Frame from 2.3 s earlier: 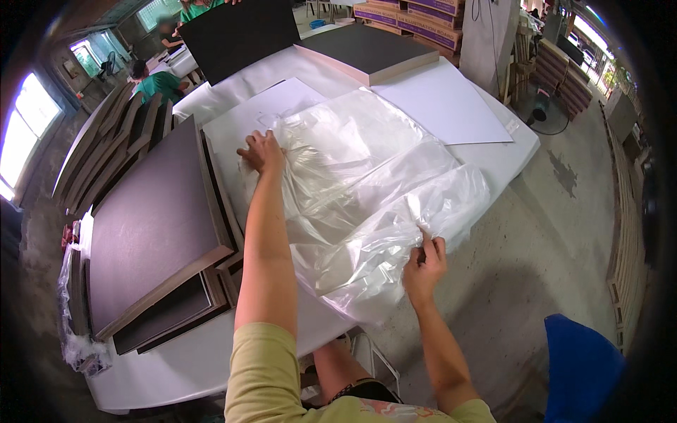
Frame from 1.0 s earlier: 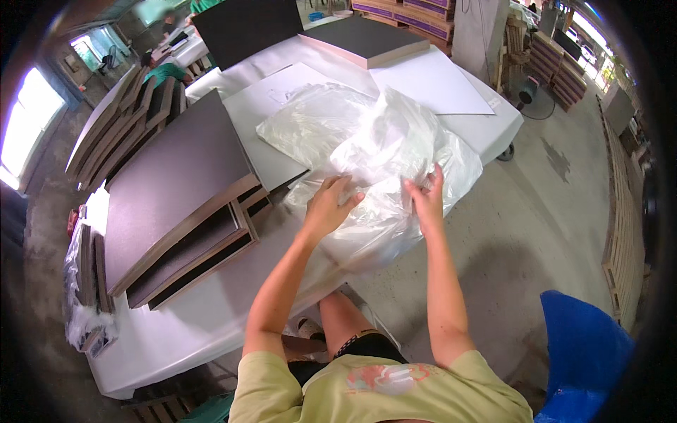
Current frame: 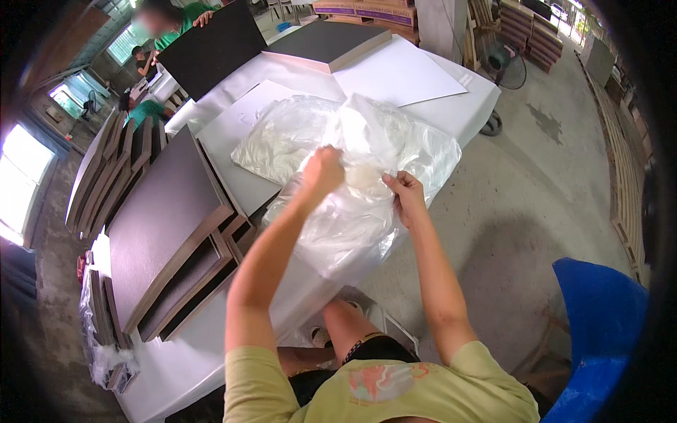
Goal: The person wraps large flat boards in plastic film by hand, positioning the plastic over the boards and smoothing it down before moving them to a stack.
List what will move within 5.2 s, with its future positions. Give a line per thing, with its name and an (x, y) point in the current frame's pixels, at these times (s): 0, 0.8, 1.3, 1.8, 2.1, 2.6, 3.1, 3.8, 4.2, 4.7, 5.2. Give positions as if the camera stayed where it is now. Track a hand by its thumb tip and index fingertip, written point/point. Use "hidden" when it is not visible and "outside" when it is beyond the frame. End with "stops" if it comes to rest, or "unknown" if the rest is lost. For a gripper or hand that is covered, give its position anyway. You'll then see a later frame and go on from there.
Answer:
clear plastic bag: (354, 190) (366, 191) (349, 195) (329, 186) (335, 206) (330, 240) (286, 299) (266, 342) (226, 376) (230, 374) (216, 388)
left hand: (337, 166)/(339, 154) (329, 170)/(313, 153) (340, 161)/(330, 143) (324, 143)/(324, 150) (305, 163)/(316, 166) (239, 228)/(244, 221) (204, 335)/(213, 335) (197, 348)/(217, 360) (177, 370)/(194, 372) (187, 366)/(205, 371) (136, 381)/(152, 379)
right hand: (385, 176)/(396, 183) (440, 222)/(430, 216) (394, 187)/(407, 167) (319, 165)/(324, 140) (362, 160)/(357, 152) (422, 192)/(419, 189) (400, 213)/(398, 204) (241, 367)/(208, 349) (185, 327)/(192, 327) (197, 342)/(200, 316) (239, 350)/(228, 342)

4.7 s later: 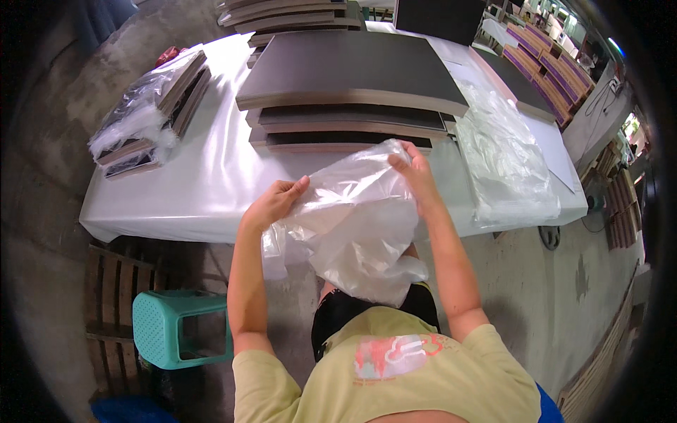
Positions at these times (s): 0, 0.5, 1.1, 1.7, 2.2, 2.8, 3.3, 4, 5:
clear plastic bag: (354, 217) (333, 218) (343, 178) (405, 194) (387, 193) (370, 206) (392, 208) (377, 233) (244, 224)
left hand: (306, 178)/(300, 200) (263, 129)/(265, 151) (235, 69)/(225, 67) (376, 153)/(367, 144) (349, 148)/(334, 129) (431, 185)/(427, 182) (367, 184)/(369, 184) (215, 269)/(213, 265) (104, 250)/(116, 236)
right hand: (391, 158)/(389, 147) (381, 203)/(373, 190) (408, 170)/(407, 166) (446, 164)/(437, 141) (455, 148)/(444, 150) (457, 176)/(452, 175) (452, 165)/(443, 164) (453, 110)/(454, 105) (470, 87)/(478, 76)

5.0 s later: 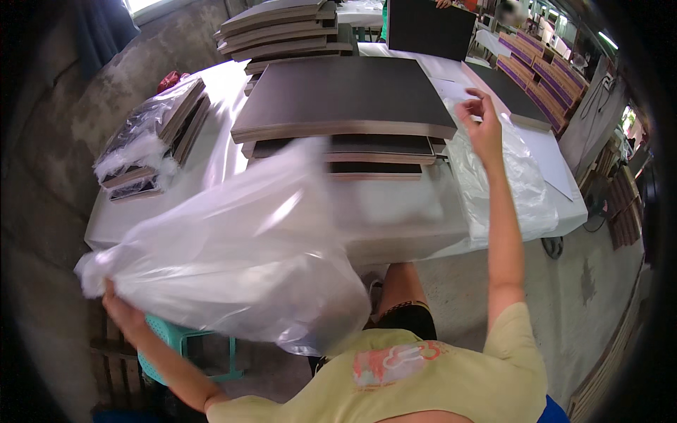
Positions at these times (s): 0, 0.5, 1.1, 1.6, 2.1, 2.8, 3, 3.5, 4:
clear plastic bag: (238, 254) (199, 324) (300, 307) (294, 330) (278, 324) (294, 336) (289, 330) (299, 315) (287, 315)
large dark board with white back: (344, 95) (333, 98) (336, 158) (337, 193) (346, 186) (361, 201) (373, 188) (377, 183) (368, 184)
left hand: (107, 276)/(118, 263) (168, 272)/(172, 264) (277, 250)/(280, 248) (267, 248)/(272, 243) (290, 283)/(284, 274) (304, 300)/(294, 282) (309, 292)/(301, 277) (323, 284)/(312, 263) (322, 283)/(308, 264)
right hand: (449, 110)/(458, 96) (429, 103)/(426, 110) (391, 237)/(391, 216) (435, 162)/(450, 140) (420, 212)/(430, 194) (449, 160)/(460, 150) (479, 168)/(485, 158) (493, 167)/(482, 163) (479, 168)/(470, 162)

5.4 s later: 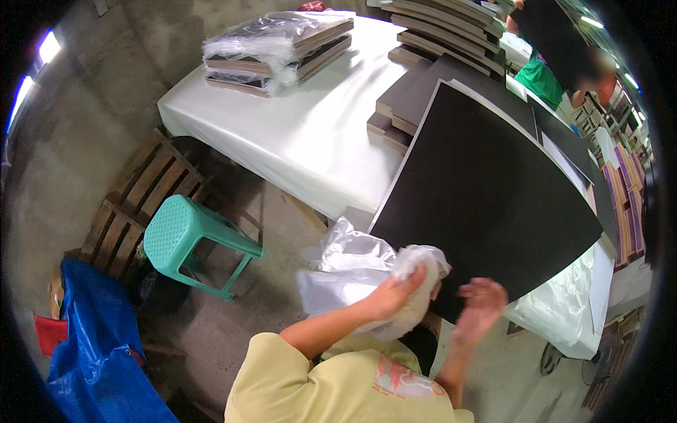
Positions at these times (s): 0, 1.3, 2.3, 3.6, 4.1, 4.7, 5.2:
clear plastic bag: (360, 275) (397, 284) (455, 300) (458, 291) (419, 295) (437, 286) (433, 281)
clear plastic bag: hidden hidden (280, 246) (272, 234) (343, 234) (414, 229) (411, 227)
left hand: (418, 262)/(434, 280) (434, 290)/(426, 284) (370, 217)/(356, 209) (189, 189)/(171, 183) (471, 270)/(477, 239) (477, 239)/(480, 231) (470, 233)/(465, 230)
right hand: (469, 317)/(499, 283) (452, 280)/(452, 276) (500, 263)/(514, 252) (561, 316)/(566, 309) (494, 253)/(493, 249) (496, 246)/(488, 253) (484, 244)/(486, 240)

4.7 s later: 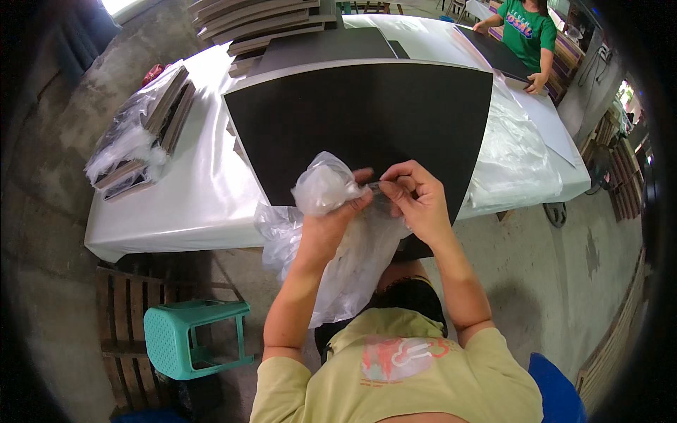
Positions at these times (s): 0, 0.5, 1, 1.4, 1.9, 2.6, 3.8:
clear plastic bag: (354, 254) (361, 245) (359, 241) (385, 242) (448, 261) (439, 201) (382, 170)
clear plastic bag: (296, 222) (293, 222) (314, 277) hidden hidden hidden (270, 252)
left hand: (362, 189)/(363, 179) (352, 188)/(348, 188) (313, 196)/(323, 198) (189, 240)/(212, 204) (227, 241)/(250, 223) (231, 272)/(260, 234) (218, 170)/(207, 136)
right hand: (386, 181)/(387, 191) (372, 188)/(376, 182) (396, 243)/(375, 230) (520, 271)/(501, 239) (511, 230)/(494, 217) (529, 195)/(510, 173) (484, 159)/(489, 131)

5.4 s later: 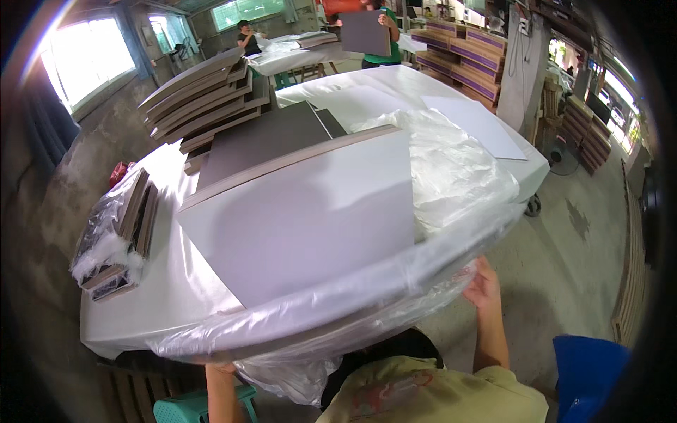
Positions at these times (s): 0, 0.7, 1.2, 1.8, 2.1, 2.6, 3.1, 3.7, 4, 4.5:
clear plastic bag: (354, 301) (401, 378) (372, 419) stops
clear plastic bag: (286, 375) (269, 342) (242, 370) (216, 335) (273, 317) (296, 310) (317, 308) (312, 306) (310, 316) (327, 333)
large dark board with white back: (354, 317) (396, 373) (357, 404) stops
left hand: (232, 323)/(246, 315) (281, 354)/(286, 352) (207, 342)/(206, 339) (246, 293)/(277, 263) (321, 303)/(320, 279) (325, 289)/(320, 286) (346, 297)/(336, 293) (346, 294)/(339, 282) (332, 296)/(328, 281) (228, 295)/(242, 281)
right hand: (466, 259)/(457, 248) (426, 300)/(425, 297) (438, 279)/(437, 275) (335, 339)/(313, 305) (328, 321)/(333, 305) (339, 300)/(359, 289) (344, 274)/(346, 252) (353, 277)/(351, 276) (354, 280)/(358, 284) (421, 358)/(403, 361)

